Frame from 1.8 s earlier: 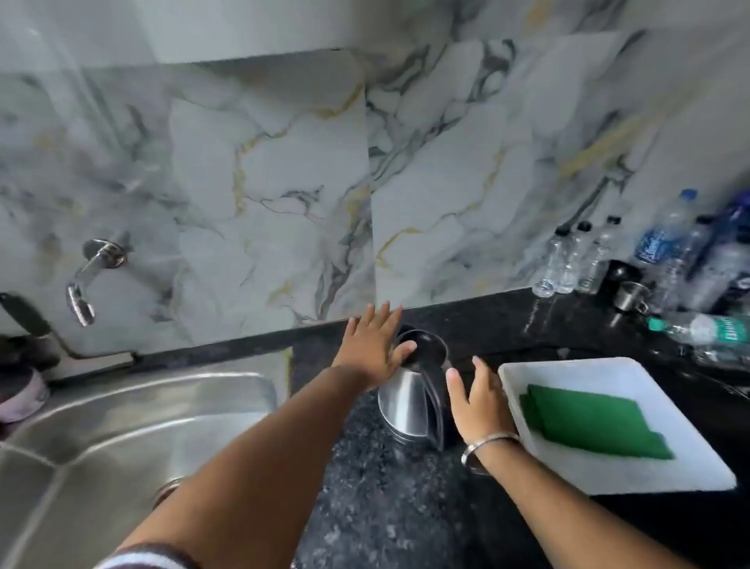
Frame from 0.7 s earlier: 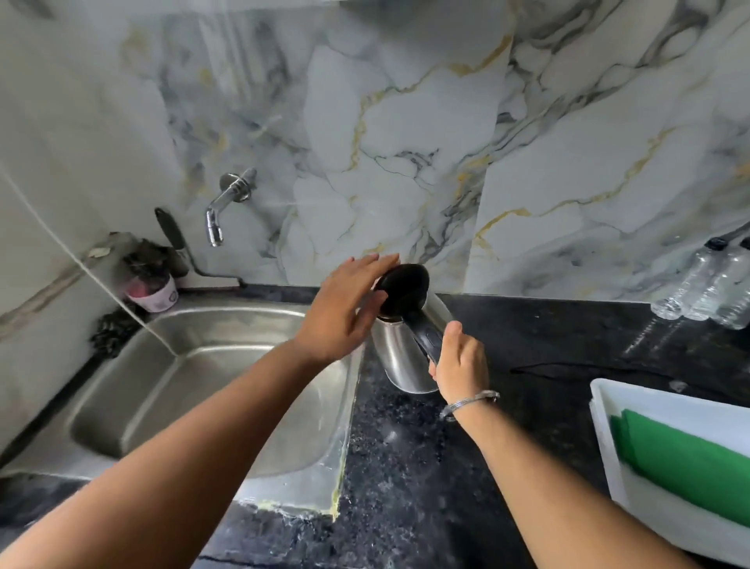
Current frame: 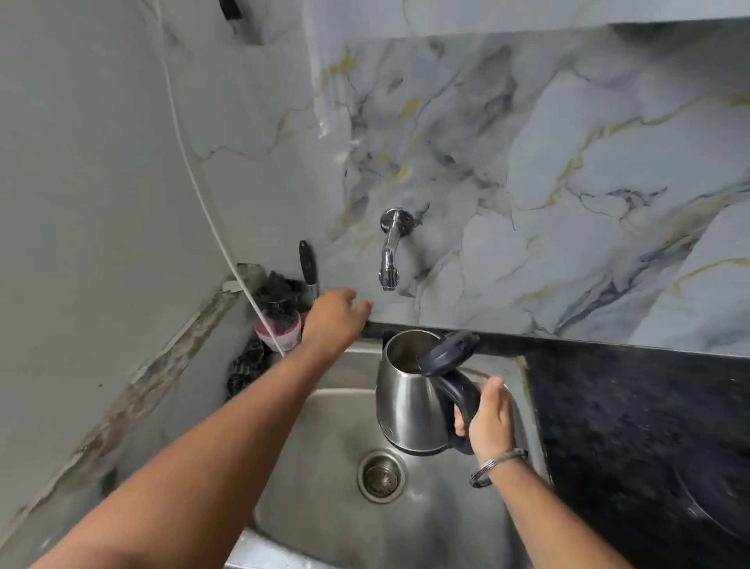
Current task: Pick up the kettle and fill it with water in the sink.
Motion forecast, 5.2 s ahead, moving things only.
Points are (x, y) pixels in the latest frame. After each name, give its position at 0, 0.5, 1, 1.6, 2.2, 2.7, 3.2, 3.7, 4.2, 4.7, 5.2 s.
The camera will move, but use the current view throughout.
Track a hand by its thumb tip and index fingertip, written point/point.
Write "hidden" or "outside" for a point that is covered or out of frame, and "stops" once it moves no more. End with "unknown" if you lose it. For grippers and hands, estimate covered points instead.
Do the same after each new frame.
steel electric kettle with black lid and handle: (416, 399) (409, 373) (394, 376) (404, 380) (401, 382) (401, 384) (402, 388) (402, 382) (402, 376) (404, 382) (403, 387)
left hand: (372, 300)/(359, 311) (397, 278)/(384, 285) (392, 279)/(398, 287) (367, 350)/(397, 358) (357, 354)/(381, 369) (357, 345)/(392, 359) (361, 346)/(395, 364) (359, 346)/(387, 363) (387, 378)/(380, 350) (391, 377)/(382, 358) (386, 381)/(378, 362)
right hand: (492, 370)/(457, 419) (461, 354)/(442, 395) (453, 348)/(429, 395) (470, 330)/(448, 379) (458, 345)/(442, 355) (458, 357)/(448, 366) (459, 356)/(447, 360) (463, 352)/(451, 352) (462, 341)/(452, 338) (462, 349)/(455, 363) (461, 353)/(455, 370)

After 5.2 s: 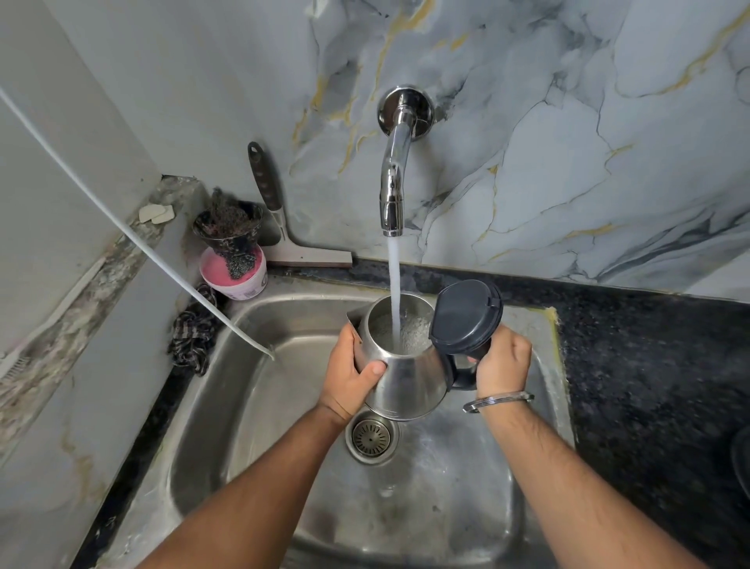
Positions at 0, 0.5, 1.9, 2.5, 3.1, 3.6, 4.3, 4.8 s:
left hand: (383, 355)/(372, 324) (382, 356)/(368, 326) (384, 348)/(372, 325) (386, 342)/(377, 319) (384, 342)/(374, 326) (388, 339)/(373, 330) (383, 195)/(384, 185) (401, 212)/(408, 211)
right hand: (488, 322)/(478, 345) (491, 317)/(469, 329) (492, 311)/(469, 325) (492, 312)/(473, 338) (491, 308)/(468, 328) (494, 309)/(474, 331) (484, 325)/(473, 357) (482, 325)/(473, 360)

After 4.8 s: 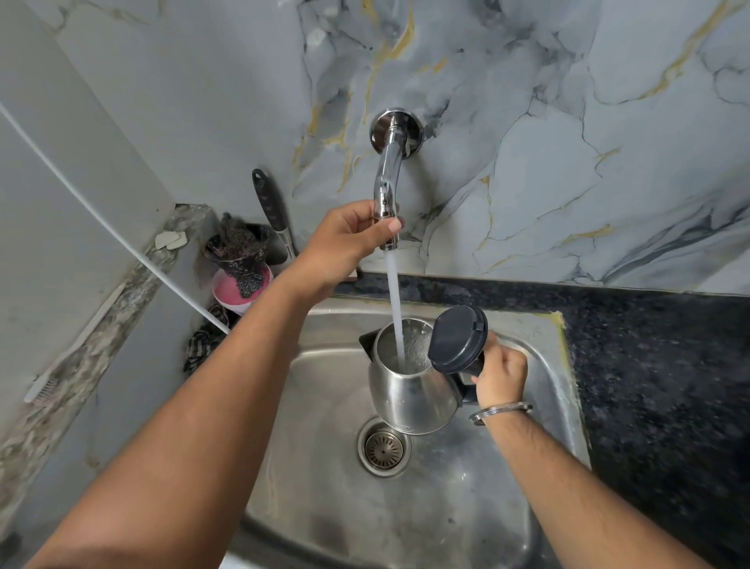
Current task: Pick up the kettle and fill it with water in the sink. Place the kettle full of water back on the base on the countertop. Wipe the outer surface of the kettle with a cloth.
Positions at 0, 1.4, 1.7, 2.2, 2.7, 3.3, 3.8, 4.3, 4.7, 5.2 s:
steel electric kettle with black lid and handle: (412, 380) (509, 475) (686, 555) outside outside outside outside outside outside outside
left hand: (395, 227)/(402, 225) (465, 383)/(474, 364) (625, 427)/(639, 432) outside outside outside outside outside outside outside
right hand: (484, 332)/(478, 368) (653, 436)/(620, 480) outside outside outside outside outside outside outside outside

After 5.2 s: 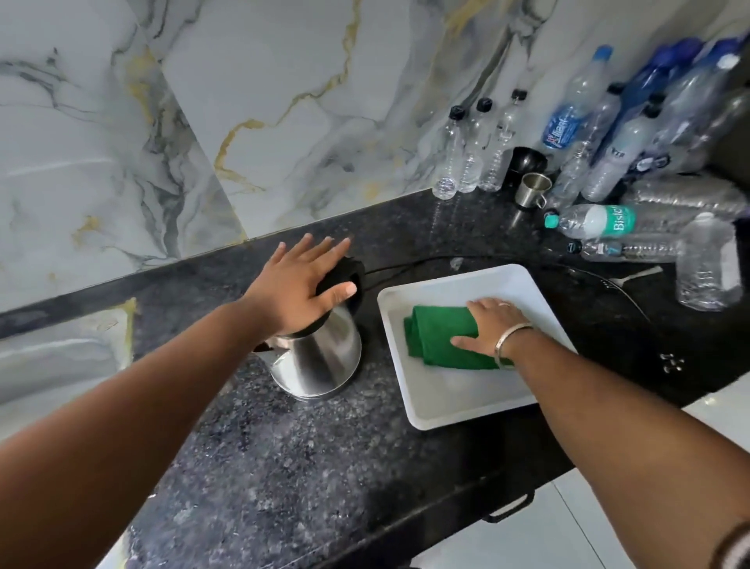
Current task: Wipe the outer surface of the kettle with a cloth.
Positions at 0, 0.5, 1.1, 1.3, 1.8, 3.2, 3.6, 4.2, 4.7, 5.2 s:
steel electric kettle with black lid and handle: (312, 338) (312, 338) (312, 338) (312, 338) (312, 338) (285, 327) (272, 327) (280, 336) (267, 331) (273, 330)
green cloth: (459, 337) (463, 353) (393, 309) (335, 297) (362, 336) (354, 331) (322, 307) (345, 326) (331, 318) (352, 327)
left hand: (353, 283)/(346, 237) (348, 284)/(341, 243) (327, 269)/(335, 241) (323, 266)/(337, 242) (329, 269)/(333, 236) (311, 252)/(327, 264) (270, 250)/(276, 267) (266, 257)/(260, 270) (302, 280)/(309, 242) (288, 255)/(268, 235)
right hand: (452, 340)/(472, 305) (457, 372)/(470, 346) (377, 299)/(382, 293) (307, 309)/(316, 300) (373, 328)/(366, 322) (355, 322)/(347, 323) (319, 319)/(311, 303) (356, 299)/(346, 311) (341, 306)/(339, 294) (368, 306)/(356, 311)

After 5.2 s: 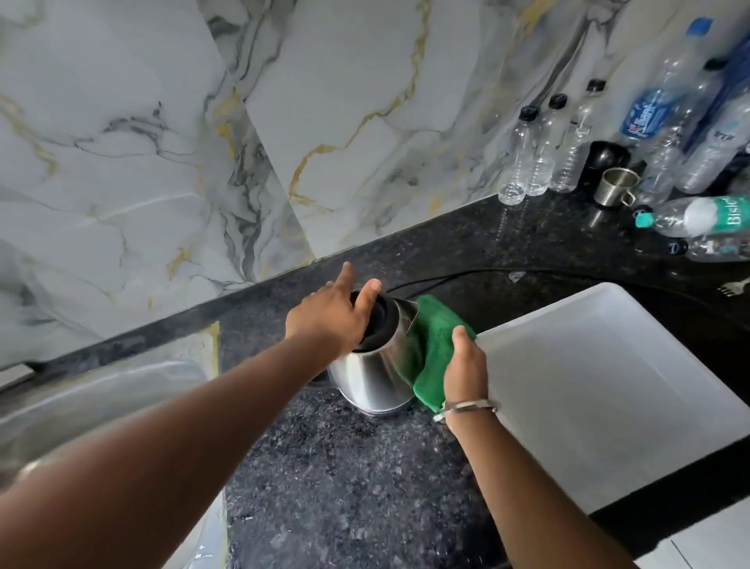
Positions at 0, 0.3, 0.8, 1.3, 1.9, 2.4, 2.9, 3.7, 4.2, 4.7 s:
steel electric kettle with black lid and handle: (373, 355) (365, 362) (369, 363) (375, 354) (355, 354) (371, 360) (375, 348) (361, 353) (338, 364) (333, 378)
green cloth: (438, 347) (394, 302) (442, 403) (422, 340) (403, 336) (420, 388) (411, 336) (415, 348) (363, 307) (342, 306)
left hand: (377, 278)/(350, 257) (372, 276)/(351, 257) (369, 280)/(330, 271) (367, 288)/(349, 264) (343, 295)/(323, 281) (335, 293)/(329, 276) (346, 292)/(342, 279) (351, 293)/(361, 279) (355, 356)/(335, 292) (354, 353)/(337, 293)
right hand: (455, 325)/(439, 330) (388, 306)/(390, 311) (475, 383)/(454, 369) (433, 322)/(422, 324) (356, 353)/(356, 377) (428, 371)/(421, 373) (405, 305)/(399, 317) (409, 323)/(401, 337) (364, 330)/(389, 339) (344, 348)/(361, 327)

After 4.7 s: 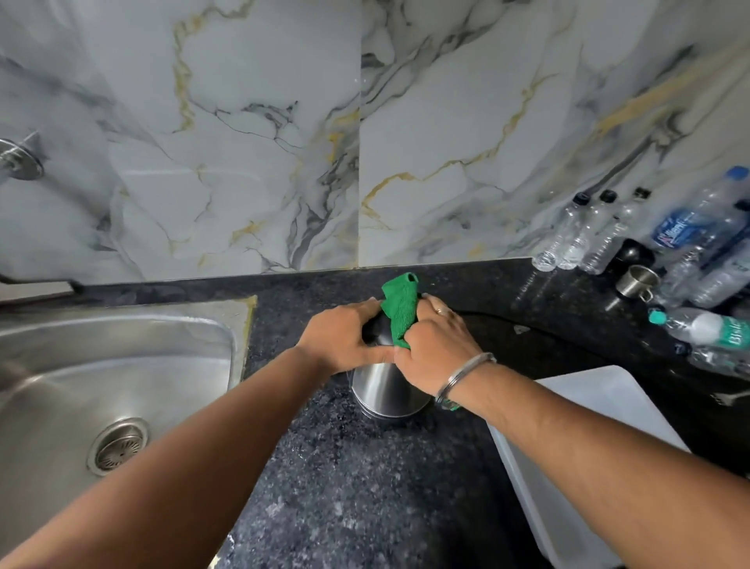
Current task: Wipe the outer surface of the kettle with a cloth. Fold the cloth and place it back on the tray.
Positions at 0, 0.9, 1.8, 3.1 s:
steel electric kettle with black lid and handle: (386, 368) (401, 356) (397, 358) (434, 358)
green cloth: (402, 311) (395, 294) (322, 447) (604, 421)
left hand: (406, 352)/(393, 300) (401, 354)/(386, 297) (401, 354)/(381, 291) (569, 413)/(565, 405)
right hand: (397, 347)/(411, 334) (391, 289)/(390, 294) (337, 426)/(339, 421) (649, 426)/(638, 418)

